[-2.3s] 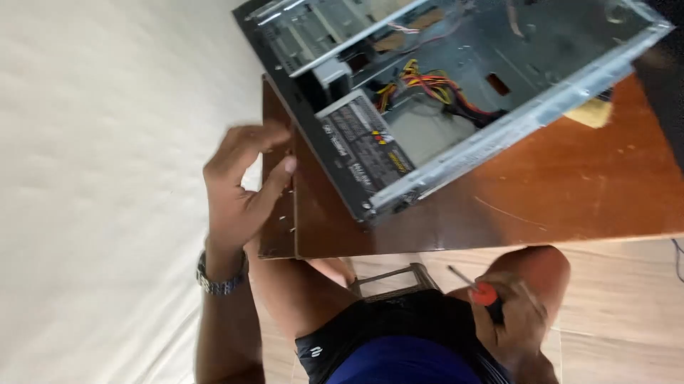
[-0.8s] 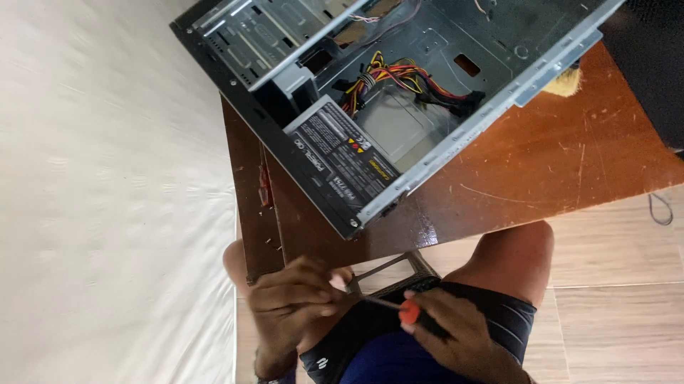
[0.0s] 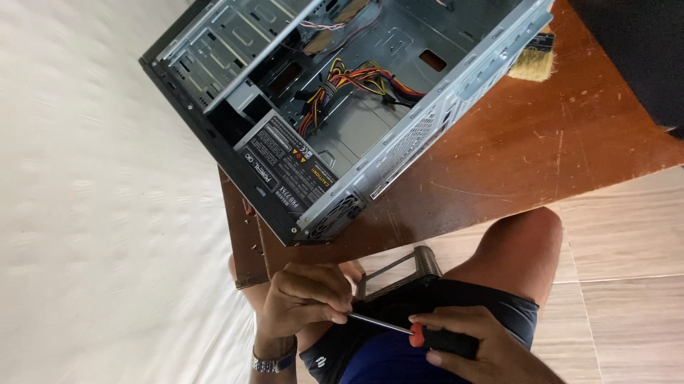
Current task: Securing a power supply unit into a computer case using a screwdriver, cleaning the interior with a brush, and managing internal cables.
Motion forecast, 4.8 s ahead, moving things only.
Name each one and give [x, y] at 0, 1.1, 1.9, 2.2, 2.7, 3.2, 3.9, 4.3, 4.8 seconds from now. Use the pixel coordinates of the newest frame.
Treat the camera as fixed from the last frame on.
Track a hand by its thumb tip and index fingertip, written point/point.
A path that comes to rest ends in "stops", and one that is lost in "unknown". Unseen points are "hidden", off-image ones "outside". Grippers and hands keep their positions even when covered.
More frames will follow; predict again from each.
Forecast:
screwdriver with black and orange handle: [417, 335] [400, 296] [395, 285] [392, 290] [396, 301] [395, 301] [388, 294] [393, 297] [395, 297]
small metal screw: [348, 314] [346, 247] [343, 236] [338, 239] [335, 243] [337, 241] [337, 240] [341, 241] [343, 242]
left hand: [346, 319]/[346, 310] [321, 213]/[316, 191] [277, 253]/[260, 237] [320, 261]/[326, 259] [330, 250]/[350, 254] [334, 247]/[353, 252] [332, 246]/[350, 247] [352, 260]/[368, 262] [358, 261]/[367, 270]
right hand: [424, 354]/[403, 320] [408, 321]/[410, 292] [402, 307]/[403, 282] [401, 313]/[404, 289] [405, 325]/[409, 300] [403, 325]/[404, 300] [394, 318]/[397, 295] [413, 306]/[395, 303] [399, 347]/[412, 311]

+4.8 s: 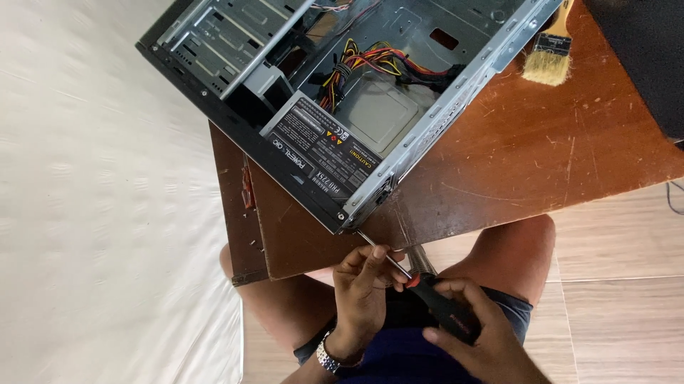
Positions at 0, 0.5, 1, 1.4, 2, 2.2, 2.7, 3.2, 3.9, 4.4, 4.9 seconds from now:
left hand: [380, 249]/[390, 257] [312, 246]/[332, 252] [201, 57]/[191, 41] [198, 79]/[200, 48] [198, 81]/[205, 46] [201, 86]/[206, 49] [198, 84]/[206, 45] [196, 78]/[208, 48] [197, 79]/[209, 49] stops
right hand: [426, 331]/[434, 294] [427, 318]/[441, 295] [438, 302]/[429, 278] [422, 294]/[439, 280] [436, 274]/[410, 286] [424, 305]/[428, 287] [418, 302]/[428, 291] [435, 296]/[431, 284] [428, 296]/[430, 276] [424, 305]/[432, 282] [427, 303]/[433, 278]

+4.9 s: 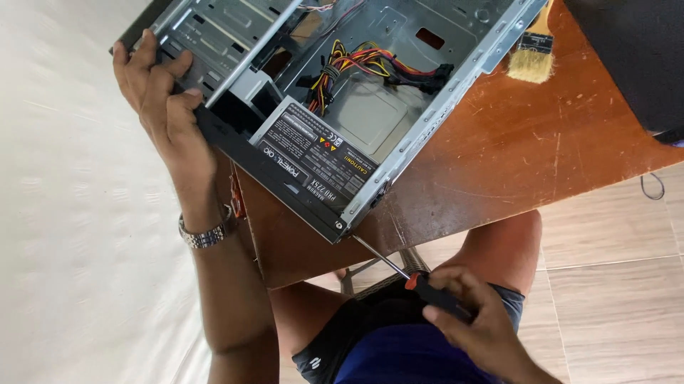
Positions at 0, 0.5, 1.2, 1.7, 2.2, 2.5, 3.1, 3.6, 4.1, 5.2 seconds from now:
screwdriver with black and orange handle: [414, 282] [414, 282] [416, 280] [418, 277] [416, 279] [416, 280] [417, 278] [414, 274] [429, 280] [619, 86]
open metal computer case: [333, 69] [334, 71] [333, 73] [335, 69] [335, 70] [335, 69] [334, 68] [343, 65] [351, 68] [408, 82]
left hand: [186, 90]/[197, 65] [187, 91]/[199, 68] [189, 95]/[200, 66] [188, 89]/[199, 62] [188, 92]/[200, 66] [186, 91]/[198, 62] [187, 94]/[204, 87] [186, 91]/[200, 73] [191, 96]/[197, 65] [347, 256]/[323, 222]
right hand: [427, 309]/[431, 283] [426, 315]/[428, 286] [439, 301]/[431, 277] [446, 279]/[433, 298] [423, 316]/[435, 292] [430, 302]/[426, 286] [425, 294]/[433, 282] [431, 286]/[423, 280] [441, 287]/[419, 280] [609, 127]/[608, 91]

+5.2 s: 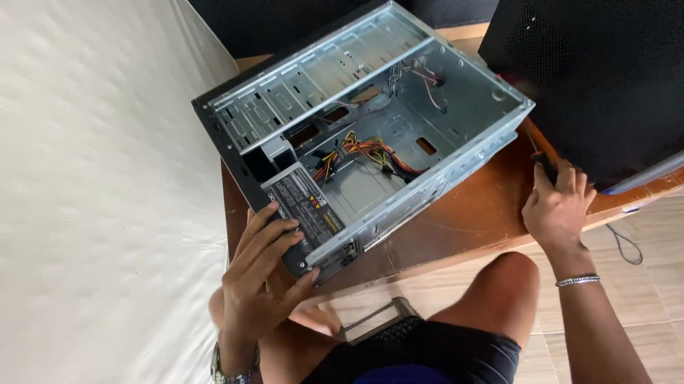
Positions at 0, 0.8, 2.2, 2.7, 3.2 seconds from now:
open metal computer case: [363, 144] [362, 135] [354, 128] [319, 127] [346, 131]
wooden paintbrush with red tip: [509, 81] [497, 99] [370, 273] [453, 194] [376, 270]
left hand: [316, 267]/[300, 238] [318, 271]/[289, 241] [273, 171]/[276, 185] [248, 194]/[252, 203] [269, 210]/[265, 212]
right hand: [544, 194]/[537, 166] [492, 120]/[493, 121] [349, 220]/[361, 217] [382, 153]/[402, 143] [360, 228]/[359, 226]

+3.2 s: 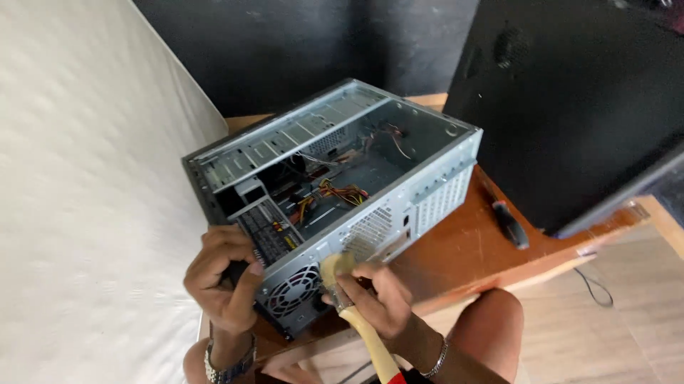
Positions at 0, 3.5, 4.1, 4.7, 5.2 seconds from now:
open metal computer case: [333, 197] [332, 202] [328, 200] [321, 214] [334, 208]
wooden paintbrush with red tip: [361, 325] [471, 258] [431, 191] [347, 93] [427, 86]
left hand: [262, 268]/[258, 269] [283, 299]/[282, 299] [349, 328]/[342, 326] [292, 299]/[301, 288] [217, 257]/[197, 229]
right hand: [346, 283]/[345, 281] [435, 234]/[450, 242] [392, 192]/[401, 193] [334, 124]/[340, 122] [391, 98]/[398, 95]

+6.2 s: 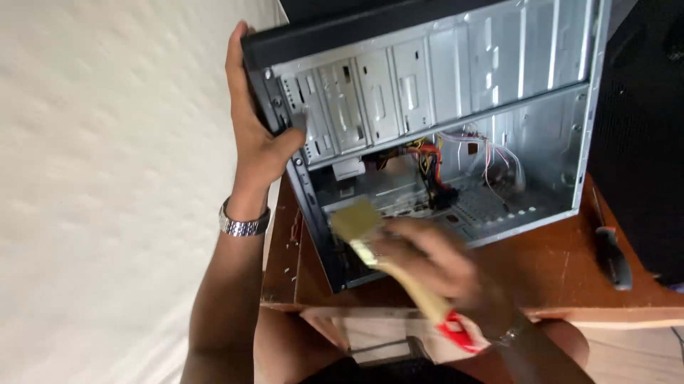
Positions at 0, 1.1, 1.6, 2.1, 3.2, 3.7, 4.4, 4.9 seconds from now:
open metal computer case: [427, 133] [418, 137] [413, 141] [400, 140] [401, 141] [412, 198] [424, 198] [442, 197]
wooden paintbrush with red tip: [406, 277] [394, 231] [485, 205] [419, 177] [500, 227] [508, 283] [515, 294] [623, 318]
bundle of colored power cables: [422, 156] [422, 156] [422, 156] [422, 156] [422, 156] [422, 156] [422, 156] [430, 232]
left hand: [297, 118]/[242, 31] [303, 121]/[240, 34] [300, 122]/[238, 32] [294, 134]/[237, 34] [296, 116]/[239, 27] [321, 144]/[328, 105] [324, 130]/[320, 96] [403, 235]/[413, 225]
right hand: [397, 247]/[397, 224] [375, 225]/[371, 189] [450, 181]/[452, 176] [415, 182]/[417, 187] [484, 226]/[482, 212] [492, 265]/[501, 245] [498, 280]/[507, 258] [607, 300]/[629, 288]

